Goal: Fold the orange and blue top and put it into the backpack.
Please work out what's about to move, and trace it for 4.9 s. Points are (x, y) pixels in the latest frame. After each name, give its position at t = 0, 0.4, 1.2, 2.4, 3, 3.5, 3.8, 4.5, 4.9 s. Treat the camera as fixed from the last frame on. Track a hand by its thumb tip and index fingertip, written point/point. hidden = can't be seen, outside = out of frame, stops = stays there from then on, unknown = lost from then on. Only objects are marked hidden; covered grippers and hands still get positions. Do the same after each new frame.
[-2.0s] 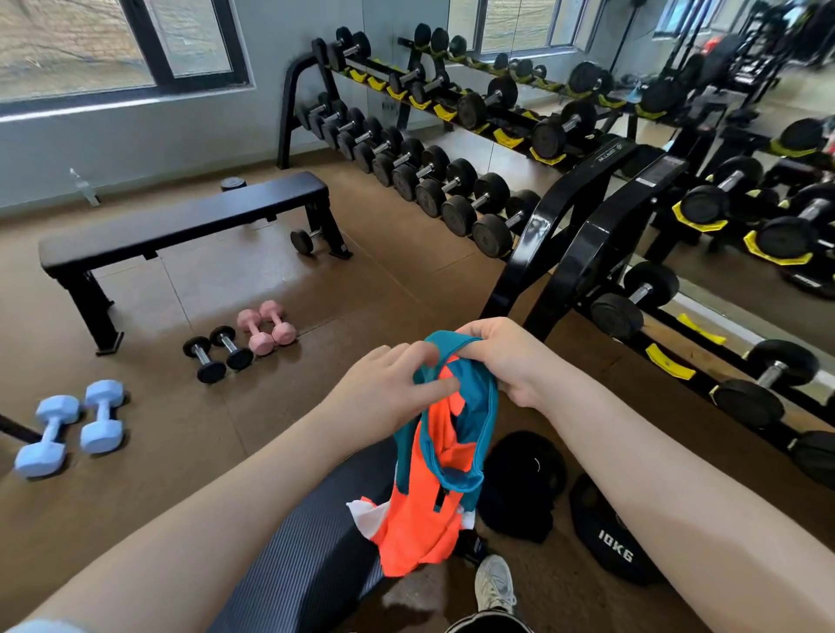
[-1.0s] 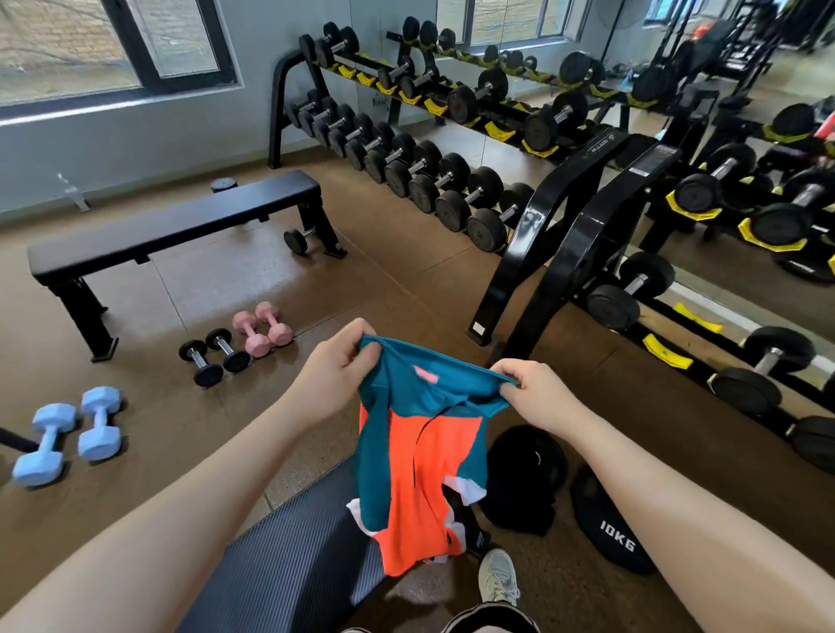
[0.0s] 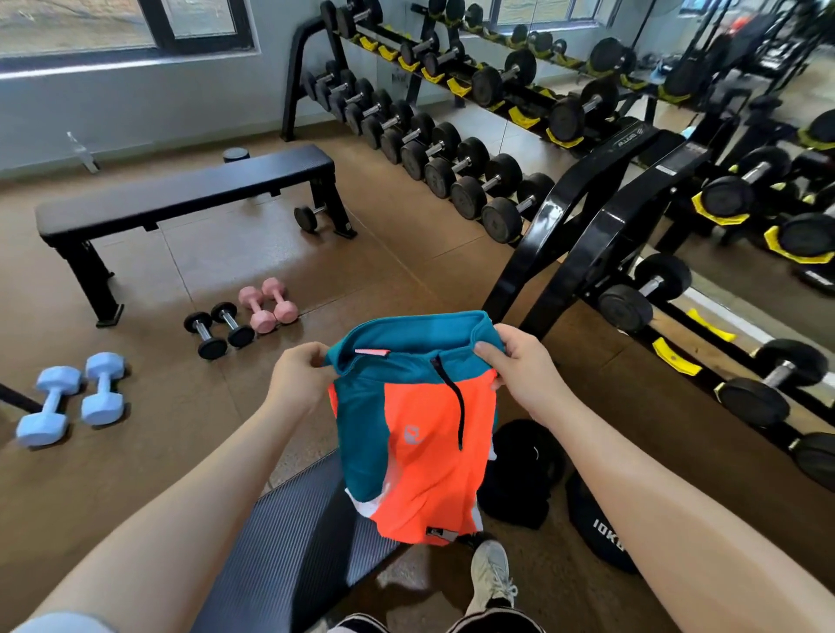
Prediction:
orange and blue zip top: (420, 428) (442, 411) (609, 356) (271, 580) (296, 547) (281, 538) (292, 553) (334, 528) (329, 530)
left hand: (348, 368)/(344, 364) (375, 315)/(392, 321) (579, 352)/(564, 346) outside (250, 541)/(212, 537) (229, 519)/(194, 524) (276, 500)/(251, 486) (333, 473)/(319, 460) (339, 475)/(319, 448)
right hand: (475, 340)/(465, 339) (518, 325)/(506, 323) (596, 277)/(581, 274) (169, 572)/(168, 571) (268, 482)/(298, 480) (246, 441)/(244, 442) (341, 445)/(342, 444) (389, 402)/(383, 402) (392, 423)/(401, 413)

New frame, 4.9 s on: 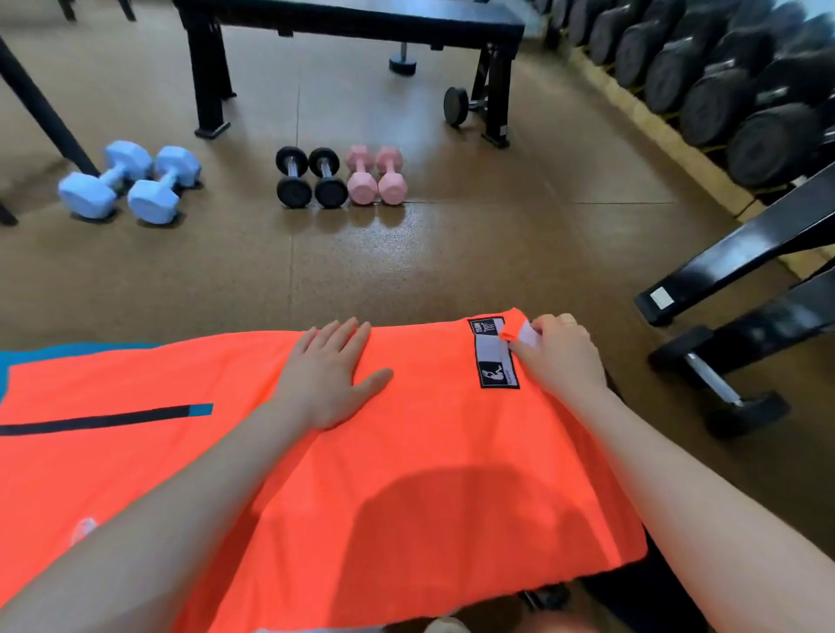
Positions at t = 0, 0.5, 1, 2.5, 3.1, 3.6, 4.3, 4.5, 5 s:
orange and blue zip top: (326, 470) (318, 466) (264, 484) (315, 527) (283, 550) (254, 579) (283, 517) (268, 533) (280, 551)
left hand: (387, 373)/(369, 318) (340, 331)/(327, 299) (197, 530)/(196, 422) outside outside outside outside outside outside/(190, 628)
right hand: (516, 339)/(535, 332) (506, 303)/(519, 286) (398, 457)/(417, 387) outside outside/(171, 617) outside (124, 530)/(105, 556) (118, 452)/(96, 437) outside

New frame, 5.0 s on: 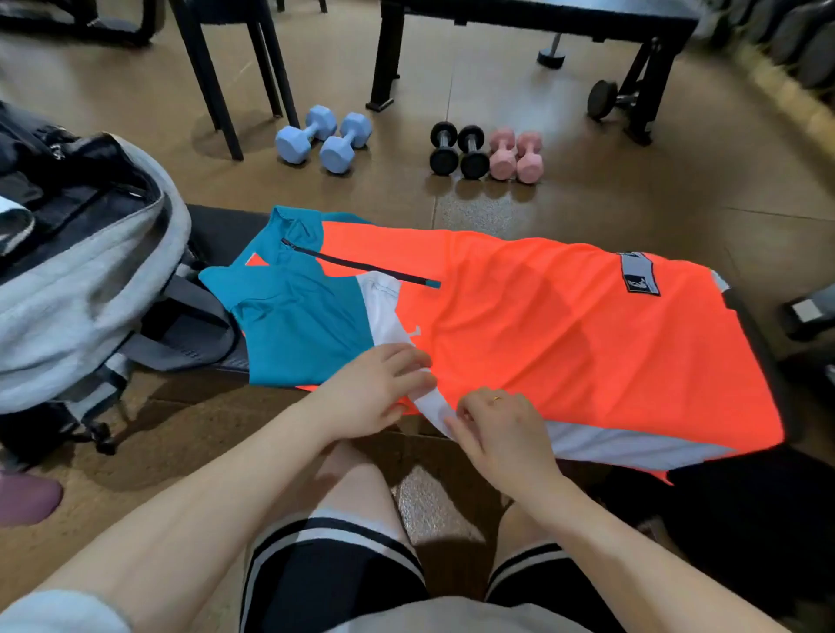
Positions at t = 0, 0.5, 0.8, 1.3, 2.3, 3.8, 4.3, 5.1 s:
orange and blue zip top: (496, 342) (499, 333) (504, 329) (486, 332) (494, 319) (538, 327) (503, 311) (432, 281)
left hand: (408, 398)/(428, 379) (433, 358)/(424, 364) (419, 321)/(407, 326) (556, 380)/(556, 373) (617, 390)/(581, 366) (591, 361)/(522, 300) (447, 220)/(436, 223) (381, 202)/(383, 192)
right hand: (447, 415)/(469, 421) (503, 411)/(502, 396) (513, 329)/(517, 320) (564, 439)/(594, 418) (708, 371)/(717, 375) (663, 374)/(621, 323) (488, 220)/(484, 229) (401, 225)/(384, 223)

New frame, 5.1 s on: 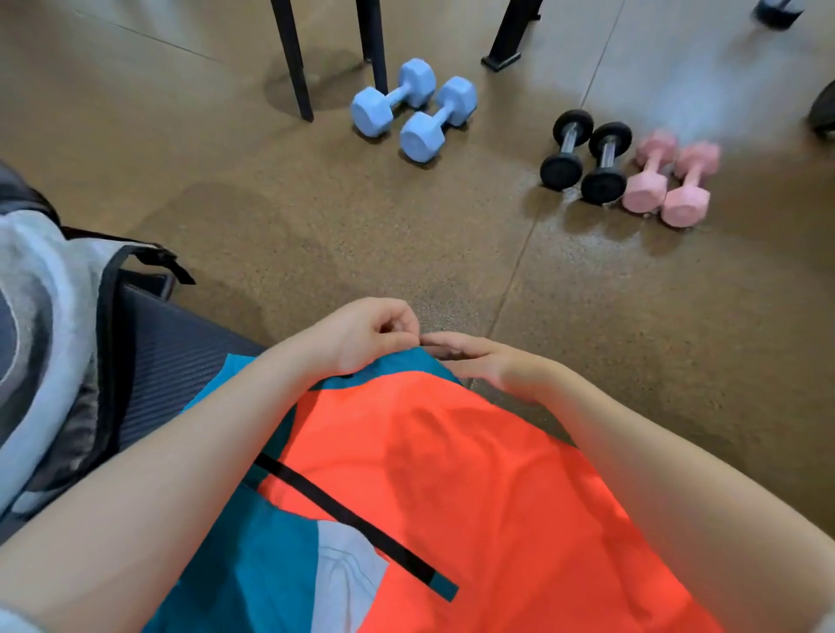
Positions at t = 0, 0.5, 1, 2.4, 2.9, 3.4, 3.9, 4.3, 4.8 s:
orange and blue zip top: (450, 522) (444, 570) (443, 596) outside outside outside outside outside outside
left hand: (413, 342)/(414, 343) (396, 388)/(414, 374) (340, 381)/(368, 363) (351, 457)/(360, 403) (527, 528)/(501, 476) (507, 496)/(499, 483) (458, 526)/(452, 513) (661, 546)/(629, 502) (695, 561)/(663, 570)
right hand: (439, 373)/(417, 351) (453, 397)/(381, 359) (497, 421)/(500, 404) (500, 479)/(488, 473) (489, 503)/(498, 488) (605, 547)/(631, 555) outside/(665, 619) outside outside

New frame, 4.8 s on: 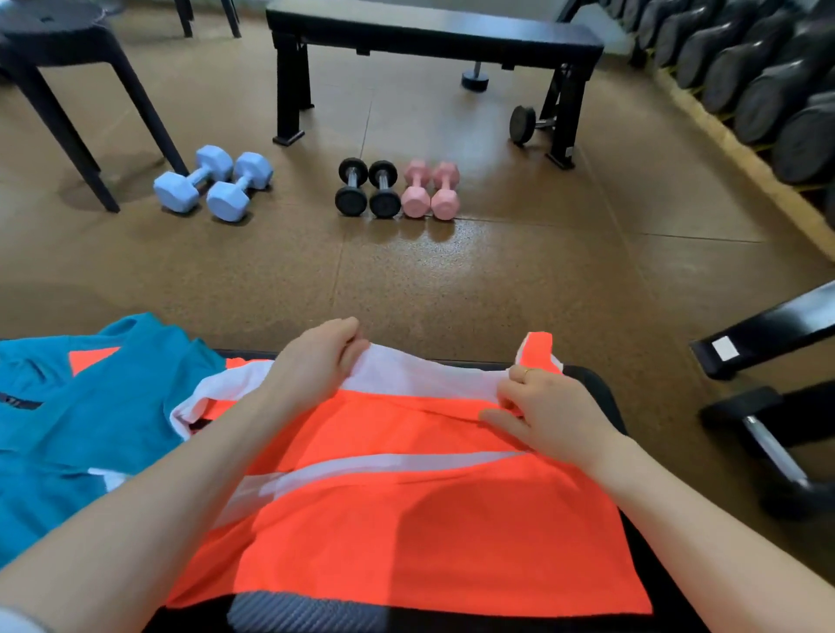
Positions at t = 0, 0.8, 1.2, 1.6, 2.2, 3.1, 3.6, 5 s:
orange and blue zip top: (300, 463) (300, 450) (283, 451) (270, 475) (308, 548) (322, 485) (325, 467) (293, 472)
left hand: (367, 339)/(352, 352) (384, 325)/(367, 345) (386, 391)/(383, 376) (433, 513)/(423, 478) outside (371, 394)/(366, 378) (317, 381)/(290, 344) (148, 336)/(153, 358)
right hand: (479, 414)/(511, 414) (588, 296)/(596, 327) (593, 333)/(587, 341) (549, 453)/(558, 426) (618, 624)/outside (550, 440)/(549, 428) (390, 419)/(386, 357) (241, 389)/(255, 389)

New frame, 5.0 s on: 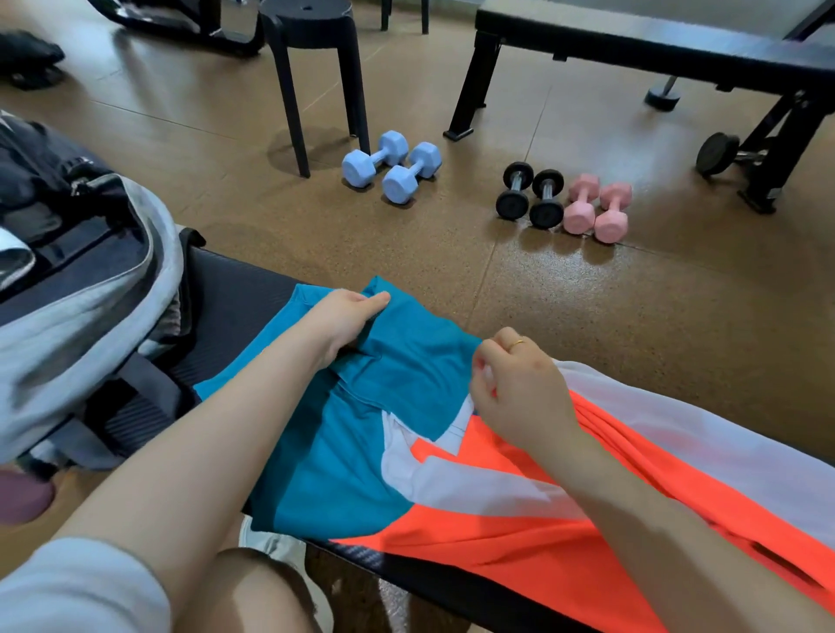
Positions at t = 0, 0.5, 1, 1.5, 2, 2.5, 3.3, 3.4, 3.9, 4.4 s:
orange and blue zip top: (502, 463) (517, 464) (510, 458) (498, 452) (512, 459) (508, 458) (535, 486) (533, 481) (575, 477) (600, 490)
left hand: (389, 297)/(389, 317) (370, 290)/(376, 299) (386, 268)/(363, 274) (370, 290)/(362, 254) (505, 364)/(487, 313) (550, 424)/(536, 413) (673, 590)/(653, 514) (675, 596)/(635, 514) outside outside
right hand: (478, 370)/(481, 373) (475, 381)/(445, 370) (450, 339)/(444, 323) (503, 340)/(505, 337) (577, 378)/(575, 372) (645, 470)/(633, 475) (720, 571)/(689, 467) (730, 573)/(700, 475) outside outside

